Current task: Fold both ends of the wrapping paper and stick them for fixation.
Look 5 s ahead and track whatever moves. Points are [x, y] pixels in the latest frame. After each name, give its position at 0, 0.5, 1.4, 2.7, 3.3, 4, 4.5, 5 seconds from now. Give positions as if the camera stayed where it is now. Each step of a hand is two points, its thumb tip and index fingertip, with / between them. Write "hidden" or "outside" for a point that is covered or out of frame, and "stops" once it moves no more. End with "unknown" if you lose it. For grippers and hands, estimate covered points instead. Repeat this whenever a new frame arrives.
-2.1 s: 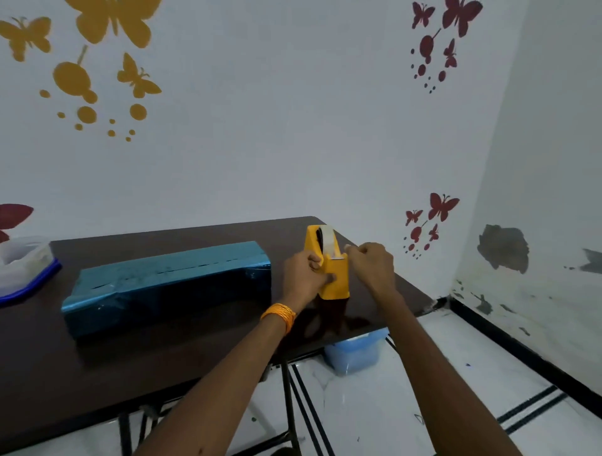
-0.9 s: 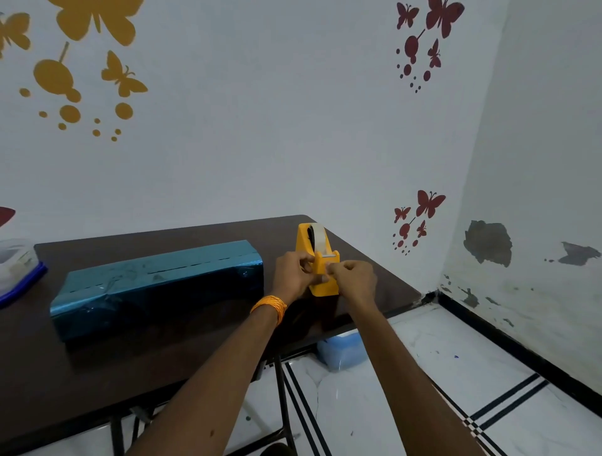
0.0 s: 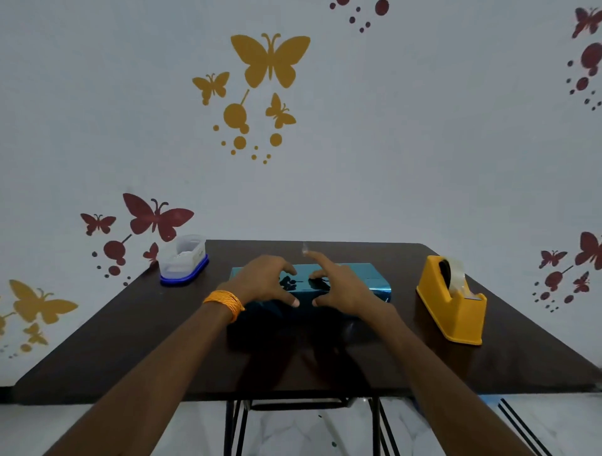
piece of clear tape: [305, 248] [304, 252] [293, 242] hidden hidden hidden hidden hidden
left hand: [299, 302]/[295, 268] [302, 294]/[299, 278] [308, 291]/[298, 258] [327, 290]/[305, 273] [319, 305]/[304, 269] [318, 289]/[294, 266] [279, 259]/[288, 250] [252, 257]/[267, 250]
right hand: [312, 306]/[306, 252] [312, 299]/[304, 255] [307, 277]/[295, 245] [309, 239]/[296, 215] [307, 234]/[294, 214] [314, 258]/[302, 234] [319, 275]/[305, 232] [359, 259]/[336, 227]

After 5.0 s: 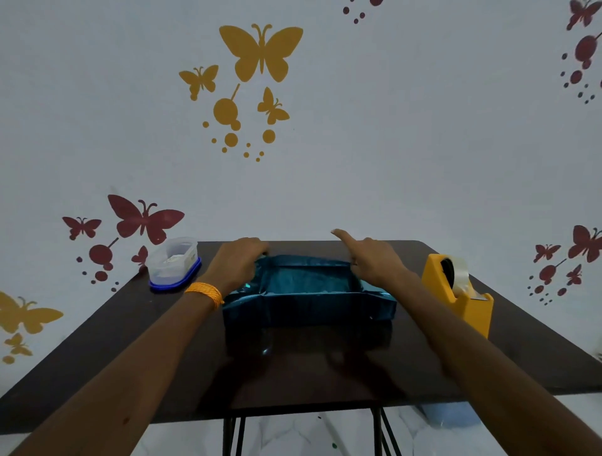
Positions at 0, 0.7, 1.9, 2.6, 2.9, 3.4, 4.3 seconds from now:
piece of clear tape: hidden hidden hidden [334, 248] [330, 252] [322, 249] [322, 248]
left hand: [249, 260]/[263, 253] [236, 280]/[240, 283] [339, 294]/[323, 278] [330, 308]/[318, 266] [306, 300]/[303, 276] [323, 242]/[329, 240] [322, 245]/[324, 241]
right hand: [360, 260]/[336, 227] [379, 266]/[374, 245] [379, 271]/[380, 254] [333, 299]/[331, 248] [331, 295]/[328, 254] [321, 264]/[316, 253] [325, 254]/[323, 265]

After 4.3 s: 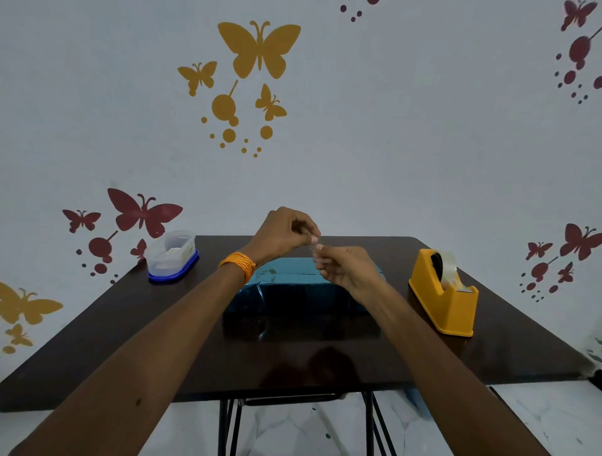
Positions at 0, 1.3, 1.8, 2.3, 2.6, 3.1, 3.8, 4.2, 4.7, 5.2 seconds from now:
piece of clear tape: [314, 241] [308, 249] [310, 270] hidden hidden hidden hidden hidden hidden hidden
left hand: [315, 238]/[317, 234] [305, 288]/[302, 272] [314, 285]/[303, 277] [314, 287]/[303, 276] [314, 288]/[304, 277] [312, 289]/[304, 276] [306, 292]/[299, 276] [298, 293]/[288, 278] [321, 276]/[320, 261] [457, 314]/[442, 290]
right hand: [317, 247]/[315, 257] [317, 251]/[315, 258] [318, 266]/[315, 269] [316, 267]/[314, 269] [313, 269]/[315, 266] [329, 269]/[312, 272] [329, 267]/[312, 270] [334, 265]/[321, 267] [389, 255]/[382, 260] [460, 274]/[471, 289]

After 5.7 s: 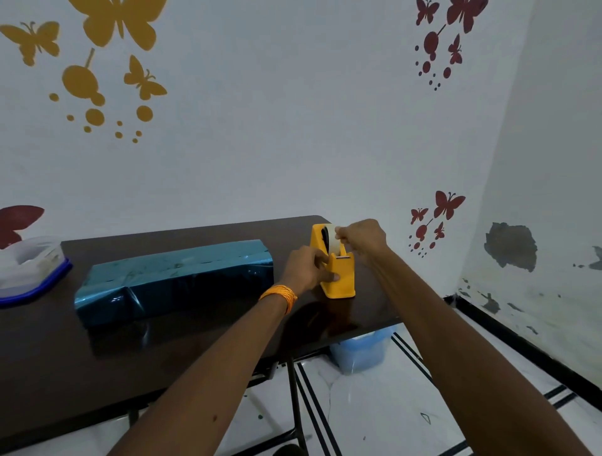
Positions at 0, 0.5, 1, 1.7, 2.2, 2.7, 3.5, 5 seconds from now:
piece of clear tape: hidden [340, 258] [337, 274] [244, 239] [233, 225] [221, 243] [224, 258] [229, 258]
left hand: [339, 276]/[326, 260] [339, 279]/[327, 260] [322, 275]/[326, 257] [242, 237]/[239, 237] [229, 223]/[228, 229] [199, 252]/[186, 252] [204, 261]/[182, 252] [204, 261]/[181, 254]
right hand: [335, 230]/[340, 238] [343, 256]/[345, 268] [339, 274]/[342, 284] [244, 240]/[242, 244] [234, 223]/[240, 233] [223, 243]/[229, 248] [228, 259]/[236, 254] [221, 256]/[244, 259]

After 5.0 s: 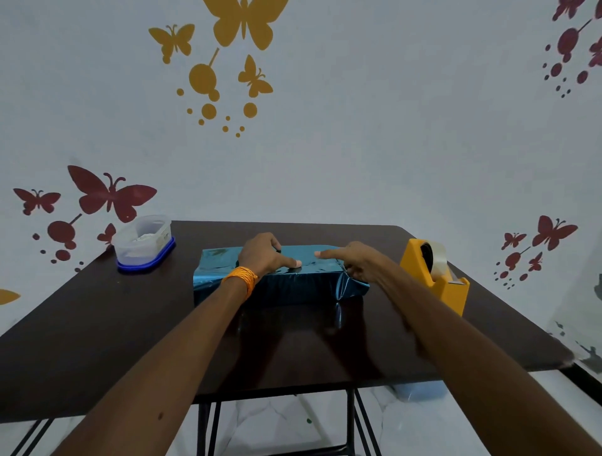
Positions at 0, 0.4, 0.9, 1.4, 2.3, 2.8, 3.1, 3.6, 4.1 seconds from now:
piece of clear tape: hidden hidden hidden hidden [455, 287] [442, 295] [382, 259] [303, 233] [275, 224]
left hand: [301, 261]/[278, 250] [301, 261]/[279, 251] [350, 255]/[344, 250] [454, 299]/[434, 282] [452, 303]/[434, 284] [416, 281]/[419, 270] [390, 252]/[380, 256] [294, 223]/[288, 211] [266, 221]/[258, 209]
right hand: [316, 258]/[335, 265] [321, 262]/[341, 267] [412, 245]/[414, 255] [444, 273]/[456, 279] [459, 294]/[459, 307] [441, 297]/[446, 314] [377, 263]/[378, 275] [310, 241]/[314, 250] [280, 226]/[282, 233]

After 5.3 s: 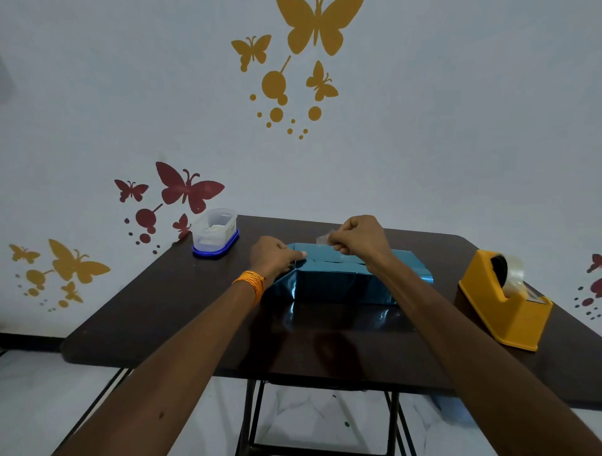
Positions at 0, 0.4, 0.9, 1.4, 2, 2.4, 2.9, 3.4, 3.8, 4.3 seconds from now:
piece of clear tape: [323, 240] [317, 243] [309, 258] [308, 261] [317, 261] [317, 261] [317, 261] hidden hidden hidden
left hand: [306, 253]/[292, 261] [302, 257]/[293, 258] [300, 259]/[292, 257] [300, 259]/[291, 256] [299, 260]/[290, 256] [295, 258]/[293, 260] [309, 262]/[293, 259] [296, 250]/[288, 259] [326, 241]/[311, 250] [303, 279]/[315, 263]
right hand: [333, 240]/[340, 242] [323, 243]/[322, 244] [318, 255]/[321, 257] [316, 256]/[322, 260] [334, 264]/[345, 263] [331, 259]/[348, 256] [330, 259]/[345, 259] [348, 259]/[349, 260] [351, 270]/[356, 278] [376, 298]/[365, 261]

